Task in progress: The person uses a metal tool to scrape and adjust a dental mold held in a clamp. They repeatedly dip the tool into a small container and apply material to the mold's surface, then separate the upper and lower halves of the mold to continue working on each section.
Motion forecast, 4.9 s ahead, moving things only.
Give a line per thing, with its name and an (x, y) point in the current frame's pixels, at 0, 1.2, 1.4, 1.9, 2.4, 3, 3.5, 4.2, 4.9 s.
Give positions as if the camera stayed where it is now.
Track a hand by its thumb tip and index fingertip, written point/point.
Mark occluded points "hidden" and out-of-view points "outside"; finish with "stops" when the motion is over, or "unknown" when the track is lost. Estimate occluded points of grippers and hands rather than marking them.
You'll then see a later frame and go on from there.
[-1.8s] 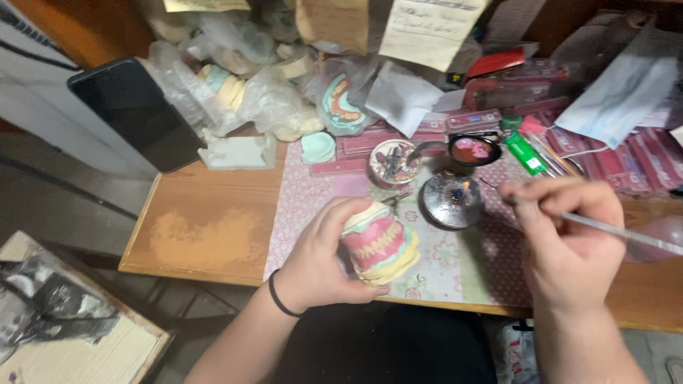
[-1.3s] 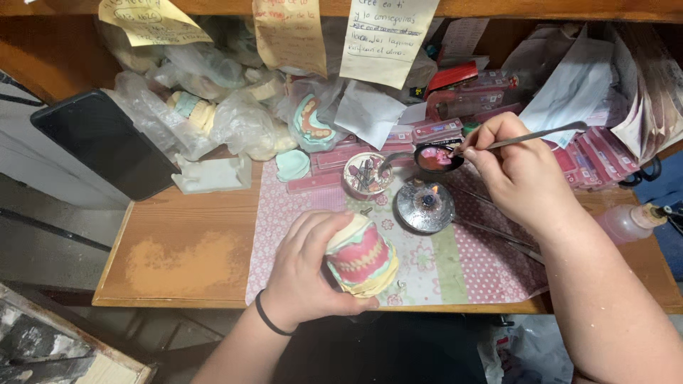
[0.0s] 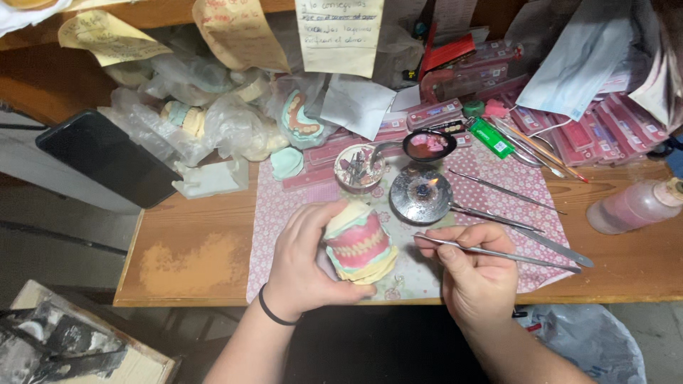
dental mold with pink wax dentures in clamp: (360, 245) (347, 246) stops
metal wax spatula tool: (497, 253) (446, 278) (451, 263) (443, 273) (432, 275) (439, 282) (441, 276) (440, 276) (435, 296)
left hand: (375, 290)/(345, 206) (360, 284)/(334, 207) (358, 284)/(333, 207) (359, 285)/(332, 207) (361, 282)/(331, 207) (361, 283)/(335, 206) (360, 283)/(333, 204) (361, 280)/(334, 204) (367, 289)/(334, 205)
right hand: (445, 249)/(463, 243) (396, 266)/(413, 265) (402, 263)/(420, 258) (399, 261)/(418, 262) (394, 268)/(411, 268) (393, 268)/(410, 272) (397, 268)/(417, 268) (396, 269)/(416, 267) (384, 276)/(403, 277)

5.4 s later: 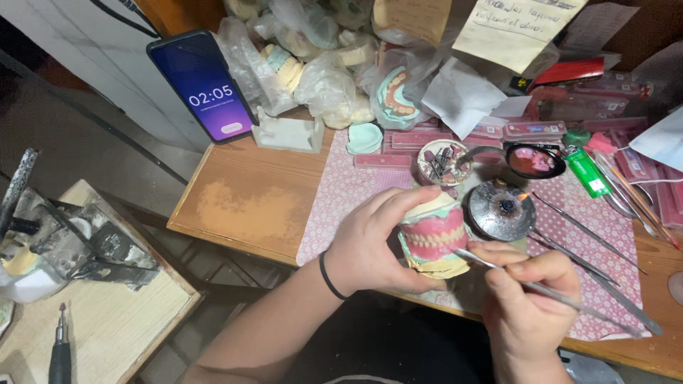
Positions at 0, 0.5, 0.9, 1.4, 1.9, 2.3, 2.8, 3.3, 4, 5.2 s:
dental mold with pink wax dentures in clamp: (435, 236) (439, 239) (439, 234) (438, 232) (435, 232) (438, 235) (437, 236) (441, 244) (440, 254) (446, 255)
metal wax spatula tool: (546, 291) (678, 198) (669, 141) (625, 273) (566, 292) (596, 274) (594, 274) (682, 154) outside (648, 286)
left hand: (441, 285)/(436, 190) (450, 293)/(430, 197) (452, 287)/(430, 193) (451, 284)/(430, 190) (451, 287)/(431, 190) (451, 287)/(432, 193) (452, 288)/(433, 193) (451, 295)/(434, 201) (436, 303)/(433, 206) (430, 302)/(436, 208)
right hand: (493, 274)/(515, 274) (605, 177)/(652, 190) (577, 152)/(607, 162) (525, 250)/(559, 256) (492, 266)/(517, 275) (520, 260)/(549, 263) (516, 262)/(543, 265) (589, 163)/(614, 164) (628, 188)/(670, 204) (602, 238)/(614, 220)

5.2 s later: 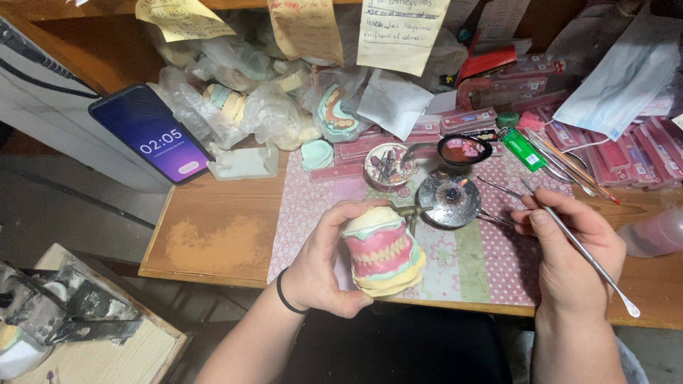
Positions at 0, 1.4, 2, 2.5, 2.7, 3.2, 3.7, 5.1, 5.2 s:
metal wax spatula tool: (578, 245) (498, 236) (504, 232) (507, 242) (505, 242) (503, 250) (503, 250) (506, 235) (507, 235)
left hand: (376, 299)/(365, 210) (380, 280)/(377, 204) (381, 282)/(380, 205) (383, 280)/(381, 205) (382, 280)/(380, 205) (384, 283)/(380, 206) (381, 279)/(377, 202) (382, 282)/(382, 207) (382, 284)/(382, 207)
right hand: (533, 209)/(541, 191) (428, 236)/(446, 234) (433, 240)/(451, 237) (433, 238)/(452, 236) (431, 237)/(450, 237) (430, 243)/(448, 242) (433, 242)/(452, 242) (436, 239)/(456, 236) (438, 235)/(457, 234)

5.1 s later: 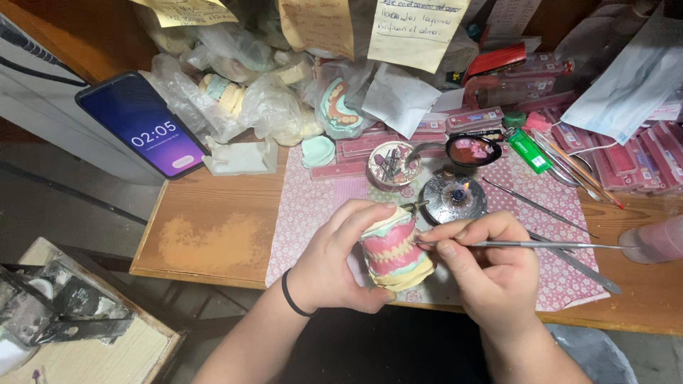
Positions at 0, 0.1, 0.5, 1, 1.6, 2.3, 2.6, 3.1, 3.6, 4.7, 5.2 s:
dental mold with pink wax dentures in clamp: (394, 250) (394, 250) (394, 251) (394, 251) (395, 248) (384, 237) (389, 236) (395, 236) (396, 236) (408, 253) (408, 256)
metal wax spatula tool: (523, 244) (524, 243) (518, 246) (588, 154) (610, 105) (559, 199) (553, 200) stops
pink plastic alcohol torch bottle: (653, 242) (653, 242) (653, 242) (653, 242) (653, 242) (653, 242) (653, 242) outside (490, 305) (516, 287) (534, 285)
left hand: (389, 288)/(391, 211) (389, 289)/(391, 210) (391, 289)/(391, 212) (396, 295)/(384, 210) (397, 290)/(385, 209) (376, 283)/(366, 193) (383, 293)/(358, 191) (398, 283)/(370, 202) (404, 285)/(378, 208) (404, 291)/(389, 245) (397, 299)/(387, 239)
right hand: (446, 245)/(468, 243) (449, 241)/(469, 241) (445, 244)/(467, 246) (529, 160)/(547, 150) (537, 126)/(553, 124) (565, 214)/(562, 197) (680, 237)/outside (581, 254)/(640, 238) (431, 303)/(456, 248) (450, 296)/(466, 242) (459, 294)/(481, 238)

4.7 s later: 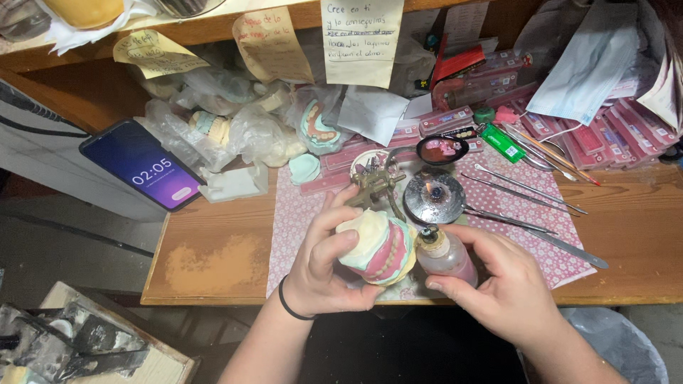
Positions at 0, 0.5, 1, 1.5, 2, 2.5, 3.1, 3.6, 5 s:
dental mold with pink wax dentures in clamp: (378, 246) (376, 249) (352, 243) (350, 247) (346, 249) (342, 249) (339, 245) (334, 241) (378, 255)
pink plastic alcohol torch bottle: (443, 256) (453, 252) (424, 248) (424, 247) (418, 252) (419, 254) (417, 254) (421, 258) (603, 205)
left hand: (382, 283)/(354, 240) (375, 290)/(352, 235) (325, 276)/(346, 200) (319, 269)/(348, 205) (312, 257)/(350, 206) (300, 254)/(344, 206) (298, 242)/(344, 206) (290, 236)/(341, 203) (382, 299)/(366, 223)
right hand: (431, 285)/(441, 233) (440, 283)/(453, 228) (414, 281)/(424, 219) (414, 278)/(426, 222) (405, 282)/(418, 225) (409, 283)/(419, 228) (405, 280)/(419, 225) (411, 286)/(423, 230) (570, 199)/(562, 190)

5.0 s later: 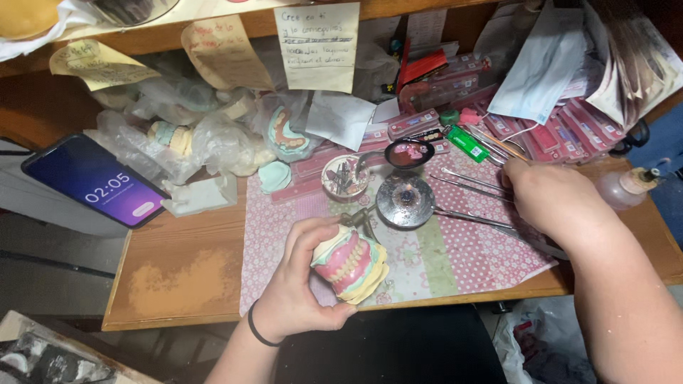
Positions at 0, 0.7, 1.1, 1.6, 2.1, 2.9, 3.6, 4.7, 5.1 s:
metal wax spatula tool: (488, 183) (495, 211) (436, 235) (431, 236) (433, 233) (429, 231) (426, 236) (425, 247) (426, 239)
left hand: (355, 308)/(337, 231) (350, 320)/(328, 234) stops
right hand: (531, 195)/(523, 187) (439, 229)/(455, 218) (382, 248)/(395, 241) (378, 249)/(389, 244) (382, 251)/(394, 243) (376, 246)/(387, 243) (374, 254)/(386, 246) (374, 253)/(381, 255) (375, 253)/(386, 249)

